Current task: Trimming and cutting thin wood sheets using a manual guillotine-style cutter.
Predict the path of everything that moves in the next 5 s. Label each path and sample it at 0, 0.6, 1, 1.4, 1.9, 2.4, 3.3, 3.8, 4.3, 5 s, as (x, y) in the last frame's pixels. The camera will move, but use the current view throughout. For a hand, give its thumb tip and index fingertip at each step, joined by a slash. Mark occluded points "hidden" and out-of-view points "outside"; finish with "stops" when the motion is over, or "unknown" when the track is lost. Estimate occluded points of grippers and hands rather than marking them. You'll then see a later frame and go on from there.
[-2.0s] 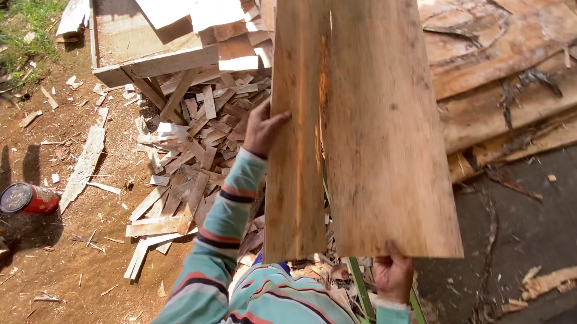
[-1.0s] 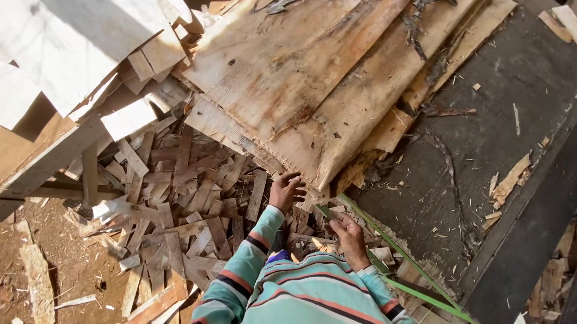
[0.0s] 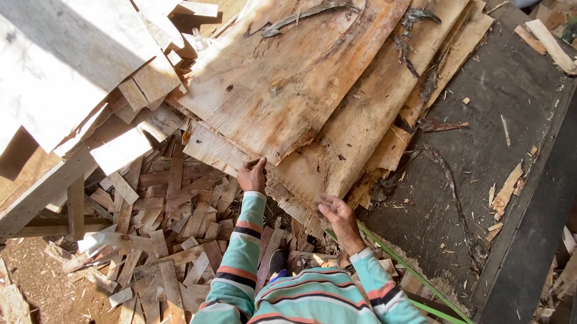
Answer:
narrow notched veneer strip: (343, 67) (358, 46) (420, 95) (483, 171) outside outside outside outside outside outside
green cutter blade arm with black handle: hidden hidden outside outside outside outside outside outside outside (571, 281)
left hand: (262, 158)/(260, 159) (256, 154)/(258, 157) (283, 173)/(307, 178) (348, 230)/(351, 219) (429, 315)/(435, 306) (432, 317)/(431, 310) (423, 313)/(420, 309) (436, 283)/(438, 262) (441, 287)/(444, 266) (442, 258)/(444, 238)
right hand: (321, 207)/(320, 194) (282, 135)/(293, 137) (380, 218)/(377, 215) (393, 256)/(409, 244) outside outside outside outside outside outside

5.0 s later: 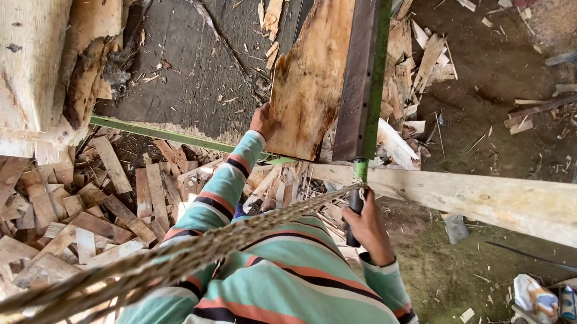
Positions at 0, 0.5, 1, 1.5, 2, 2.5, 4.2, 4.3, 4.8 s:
narrow notched veneer strip: (316, 59) (312, 77) (310, 56) (320, 38) (330, 23) (291, 66) (295, 76) (294, 80) (291, 73)
green cutter blade arm with black handle: (365, 81) (349, 94) (383, 71) (382, 60) (393, 68) (383, 76) (380, 104) (378, 103) (381, 80)
left hand: (282, 123)/(279, 102) (281, 126)/(280, 108) (262, 143)/(256, 124) (315, 153)/(307, 124) (302, 109)/(300, 106) (257, 150)/(257, 138) (257, 178)/(260, 169) (259, 180)/(260, 175) (264, 177)/(258, 162)
right hand: (345, 209)/(359, 191) (322, 207)/(338, 194) (350, 205)/(358, 201) (348, 208)/(358, 205) (351, 212)/(362, 208) (347, 209)/(360, 204) stops

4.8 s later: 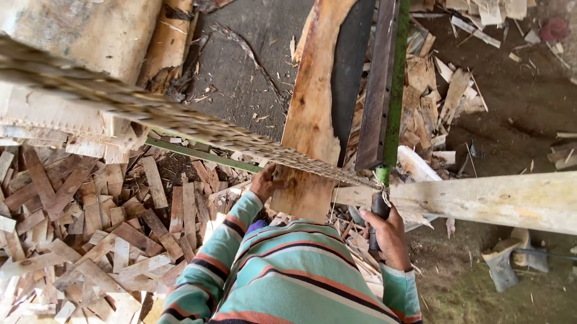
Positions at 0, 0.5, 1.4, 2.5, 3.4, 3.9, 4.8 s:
narrow notched veneer strip: (312, 95) (306, 98) (310, 95) (325, 95) (307, 83) (309, 79) (333, 91)
green cutter blade arm with black handle: (384, 86) (377, 79) (352, 85) (360, 103) (380, 80) stops
left hand: (285, 186)/(281, 172) (283, 197)/(284, 175) (294, 185)/(291, 167) (310, 125)/(307, 114) (278, 159)/(278, 150) (280, 166)/(284, 157) (306, 190)/(303, 179)
right hand: (363, 211)/(370, 206) (369, 211)/(376, 205) (340, 211)/(347, 202) (341, 206)/(357, 197) (360, 206)/(347, 201) (325, 180)/(324, 180) (340, 212)/(337, 208)

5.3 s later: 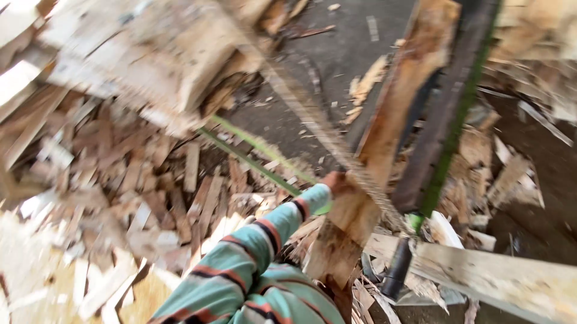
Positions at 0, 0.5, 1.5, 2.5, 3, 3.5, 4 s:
narrow notched veneer strip: (383, 135) (300, 67) hidden hidden hidden hidden hidden
left hand: (353, 191)/(343, 185) (300, 136)/(300, 130) (135, 102)/(140, 100) (157, 84)/(162, 90) (147, 87)/(152, 90) (115, 62)/(98, 68) (100, 60)/(101, 67)

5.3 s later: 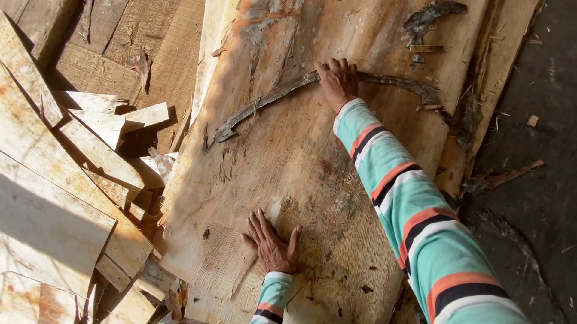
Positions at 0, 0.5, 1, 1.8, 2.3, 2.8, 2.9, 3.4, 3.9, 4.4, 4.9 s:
curved dark bark strip: (334, 76) (373, 246) hidden hidden hidden hidden hidden hidden hidden hidden hidden
large knotted veneer sheet: (311, 140) (311, 140) (311, 140) (311, 161) (298, 150) (390, 153) (402, 162) (375, 170) (377, 168) (377, 162) (349, 177)
left hand: (299, 226)/(256, 210) (285, 223)/(248, 209) (239, 244)/(199, 244) (204, 271)/(207, 275) outside outside outside outside (365, 307)/(367, 278) (359, 301)/(365, 276) (353, 286)/(355, 267)
right hand: (325, 81)/(319, 61) (399, 179)/(399, 170) outside (287, 315)/(281, 287) (257, 292)/(282, 265) (380, 306)/(387, 316) (377, 271)/(384, 285) (416, 277)/(411, 270) (420, 323)/(417, 313) outside outside

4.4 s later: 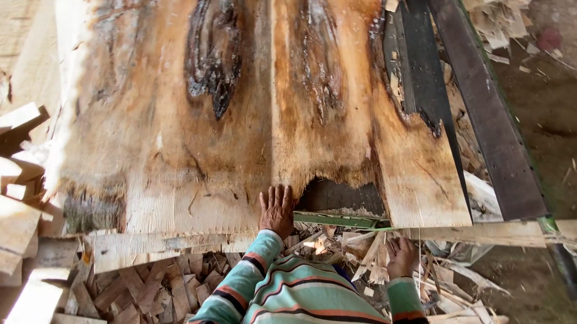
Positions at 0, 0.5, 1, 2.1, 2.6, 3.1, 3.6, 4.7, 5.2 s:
green cutter blade arm with black handle: (489, 117) (489, 117) (489, 117) (489, 117) (489, 117) (500, 118) (514, 118) (485, 124) (487, 121)
large knotted veneer sheet: (266, 108) (256, 134) (265, 111) (284, 114) (286, 127) (270, 135) (286, 168) (281, 188) (285, 188)
left hand: (289, 209)/(285, 186) (280, 199)/(275, 183) (278, 203)/(273, 183) (356, 176)/(355, 171) (388, 225)/(386, 222) (368, 229)/(372, 224) (401, 258)/(407, 256) (413, 240)/(399, 230) (416, 244)/(404, 239)
right hand: (403, 237)/(403, 235) (416, 208)/(411, 209) (410, 201)/(406, 197) (418, 240)/(411, 230) (440, 276)/(430, 271) (550, 262)/(533, 255) outside/(566, 244) (547, 246)/(539, 233) (550, 247)/(545, 235)

